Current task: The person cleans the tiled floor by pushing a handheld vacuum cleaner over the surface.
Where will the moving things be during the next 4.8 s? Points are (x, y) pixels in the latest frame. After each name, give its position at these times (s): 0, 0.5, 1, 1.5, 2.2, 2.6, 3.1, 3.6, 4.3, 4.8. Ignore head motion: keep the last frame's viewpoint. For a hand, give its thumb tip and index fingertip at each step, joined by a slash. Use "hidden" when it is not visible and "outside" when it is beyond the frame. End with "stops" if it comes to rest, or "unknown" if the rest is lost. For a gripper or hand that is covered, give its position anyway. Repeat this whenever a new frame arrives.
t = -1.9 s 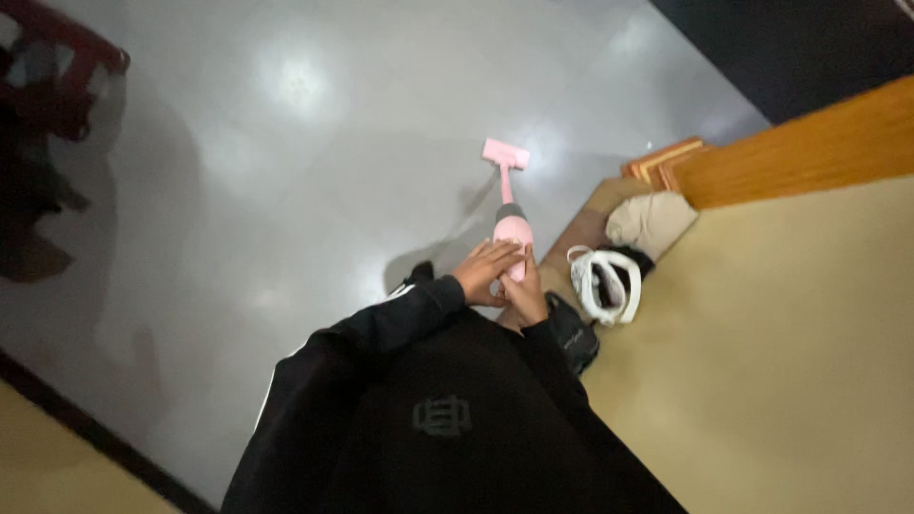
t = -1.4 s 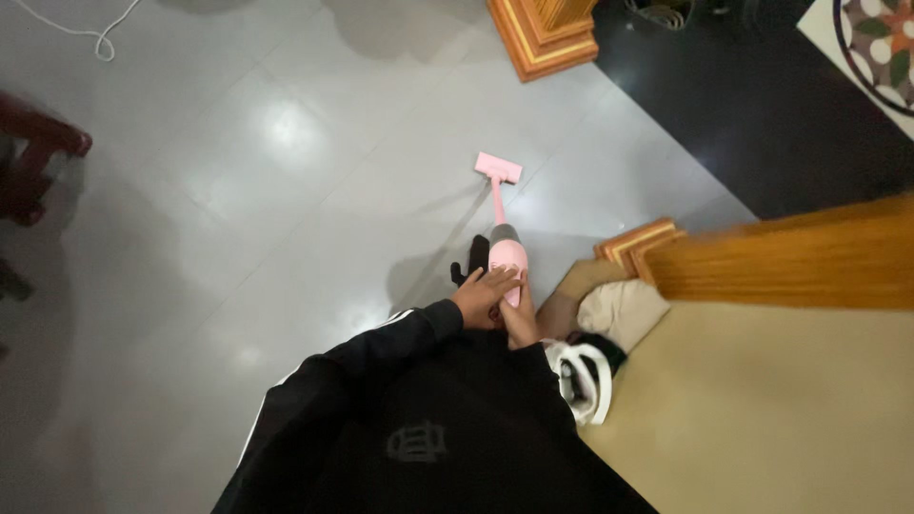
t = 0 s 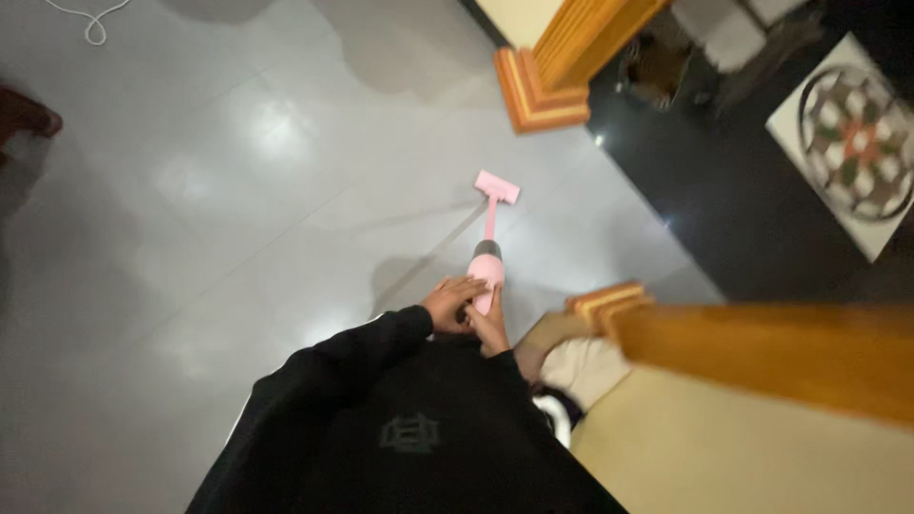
pink handheld vacuum cleaner: (487, 250) (441, 381) outside outside (360, 507) (403, 402) (484, 266) (546, 178) (495, 233) (437, 349)
left hand: (475, 330)/(488, 286) (415, 494)/(450, 421) outside outside outside outside/(401, 447) (466, 356)/(482, 306) (547, 252)/(552, 213) (490, 308)/(500, 264) (428, 445)/(439, 381)
right hand: (466, 302)/(499, 279) (419, 453)/(454, 418) outside outside outside (379, 467)/(415, 436) (467, 321)/(494, 304) (538, 229)/(555, 219) (483, 270)/(506, 252) (419, 399)/(448, 367)

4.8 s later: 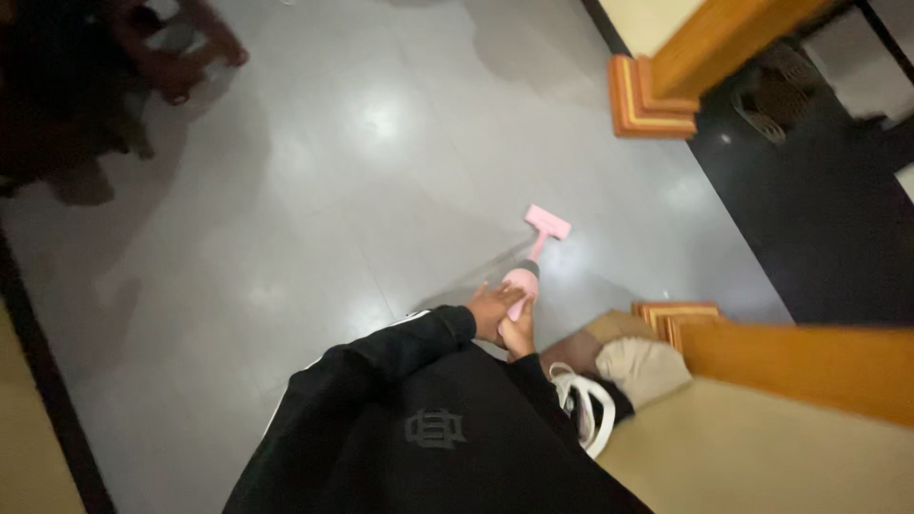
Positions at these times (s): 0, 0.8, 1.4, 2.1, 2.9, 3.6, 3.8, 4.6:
pink handheld vacuum cleaner: (528, 267) (495, 411) (534, 319) (634, 176) (683, 140) (607, 246) (584, 295) (497, 380)
left hand: (504, 347)/(526, 292) outside/(504, 473) (502, 401)/(533, 356) (613, 238)/(639, 201) (682, 207)/(696, 159) (588, 320)/(617, 273) (565, 377)/(600, 329) (444, 484)/(501, 447)
right hand: (502, 309)/(531, 292) (474, 475)/(496, 461) (510, 370)/(532, 356) (616, 219)/(624, 208) (680, 169)/(680, 161) (589, 296)/(613, 282) (570, 348)/(592, 332) (461, 447)/(494, 437)

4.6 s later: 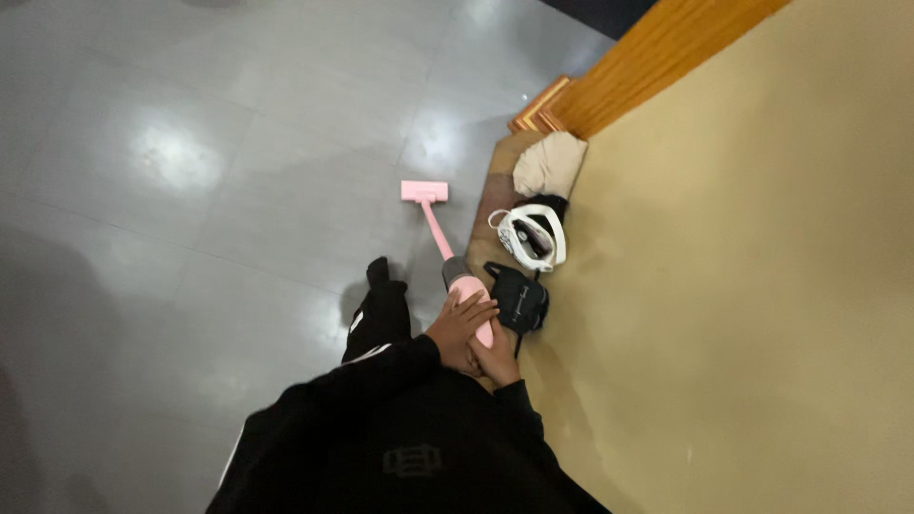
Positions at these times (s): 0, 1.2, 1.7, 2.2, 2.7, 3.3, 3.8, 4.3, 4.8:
pink handheld vacuum cleaner: (454, 268) (421, 23) outside outside (401, 113) (457, 262) (485, 333) (461, 264) (423, 141)
left hand: (480, 368)/(496, 309) (443, 103)/(427, 48) (476, 15)/outside (440, 42)/outside (429, 188)/(413, 134) (486, 353)/(488, 295) (508, 427)/(524, 364) (485, 353)/(483, 288) (454, 219)/(442, 162)
right hand: (470, 335)/(486, 307) (426, 85)/(439, 65) outside (417, 28)/(429, 7) (407, 172)/(421, 141) (473, 322)/(485, 295) (505, 393)/(523, 360) (476, 325)/(486, 288) (439, 203)/(451, 168)

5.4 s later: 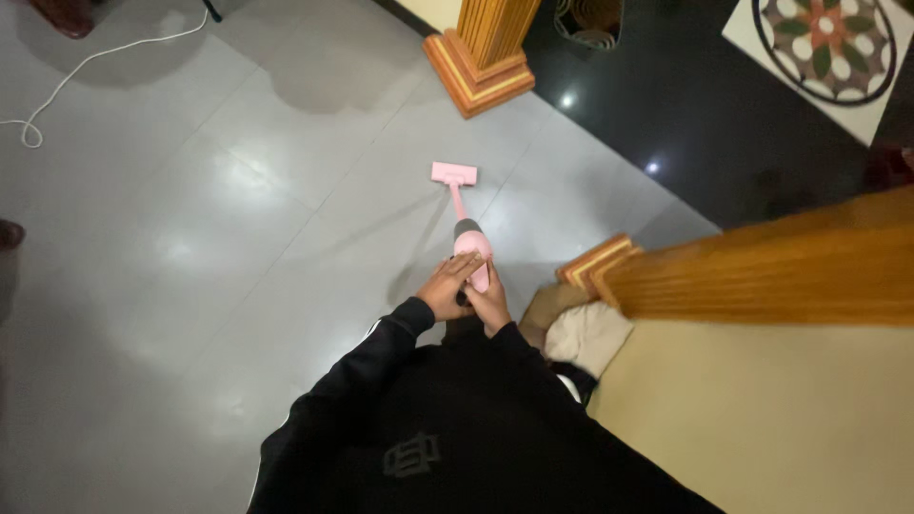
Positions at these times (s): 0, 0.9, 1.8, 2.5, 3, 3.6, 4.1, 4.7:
pink handheld vacuum cleaner: (466, 228) (490, 153) (403, 511) outside outside outside outside outside
left hand: (475, 311)/(482, 257) (528, 210)/(508, 179) (480, 425)/(425, 460) outside outside outside outside outside
right hand: (464, 283)/(486, 256) (504, 198)/(507, 168) (464, 460)/(437, 456) outside outside outside outside outside

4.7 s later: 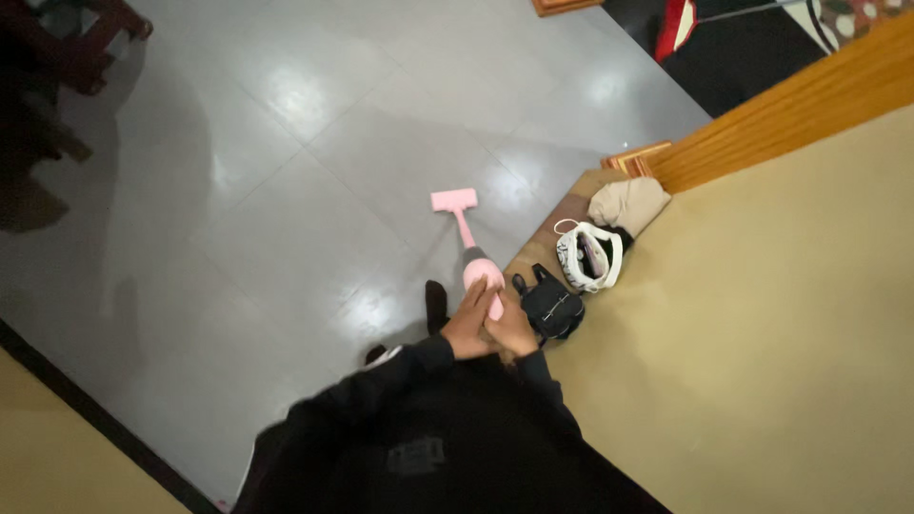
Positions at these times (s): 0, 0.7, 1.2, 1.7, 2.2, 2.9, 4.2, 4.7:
pink handheld vacuum cleaner: (474, 257) (486, 265) (530, 205) (545, 136) (541, 63) (537, 126) (527, 155) (535, 102)
left hand: (504, 348)/(495, 283) (492, 355)/(492, 295) (548, 292)/(556, 225) (555, 216)/(568, 161) (541, 132)/(546, 84) (536, 202)/(548, 147) (521, 237)/(538, 181) (528, 175)/(543, 121)
right hand: (485, 314)/(498, 282) (476, 340)/(512, 296) (531, 259)/(553, 231) (543, 190)/(561, 167) (528, 116)/(548, 91) (528, 180)/(548, 155) (511, 213)/(536, 192) (519, 153)/(543, 130)

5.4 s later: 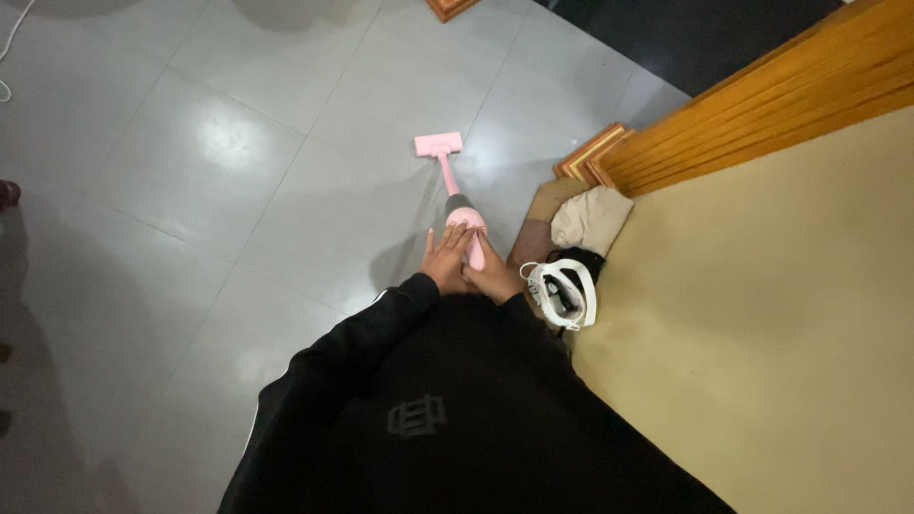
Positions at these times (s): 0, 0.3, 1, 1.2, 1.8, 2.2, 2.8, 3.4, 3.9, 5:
pink handheld vacuum cleaner: (457, 204) (471, 184) (469, 248) (444, 309) (452, 391) (457, 369) (477, 221) (501, 129) (485, 58) (473, 32)
left hand: (480, 290)/(473, 227) (499, 267)/(491, 210) (492, 334)/(489, 277) (456, 404)/(449, 350) (462, 494)/(471, 433) (468, 470)/(478, 412) (489, 310)/(488, 264) (535, 200)/(527, 163) (518, 125)/(508, 89) (493, 106)/(490, 60)
right hand: (462, 265)/(481, 226) (477, 239)/(498, 205) (477, 303)/(497, 270) (440, 372)/(462, 330) (450, 454)/(470, 408) (455, 428)/(473, 390) (479, 283)/(501, 250) (517, 183)/(529, 155) (500, 113)/(514, 88) (482, 89)/(500, 69)

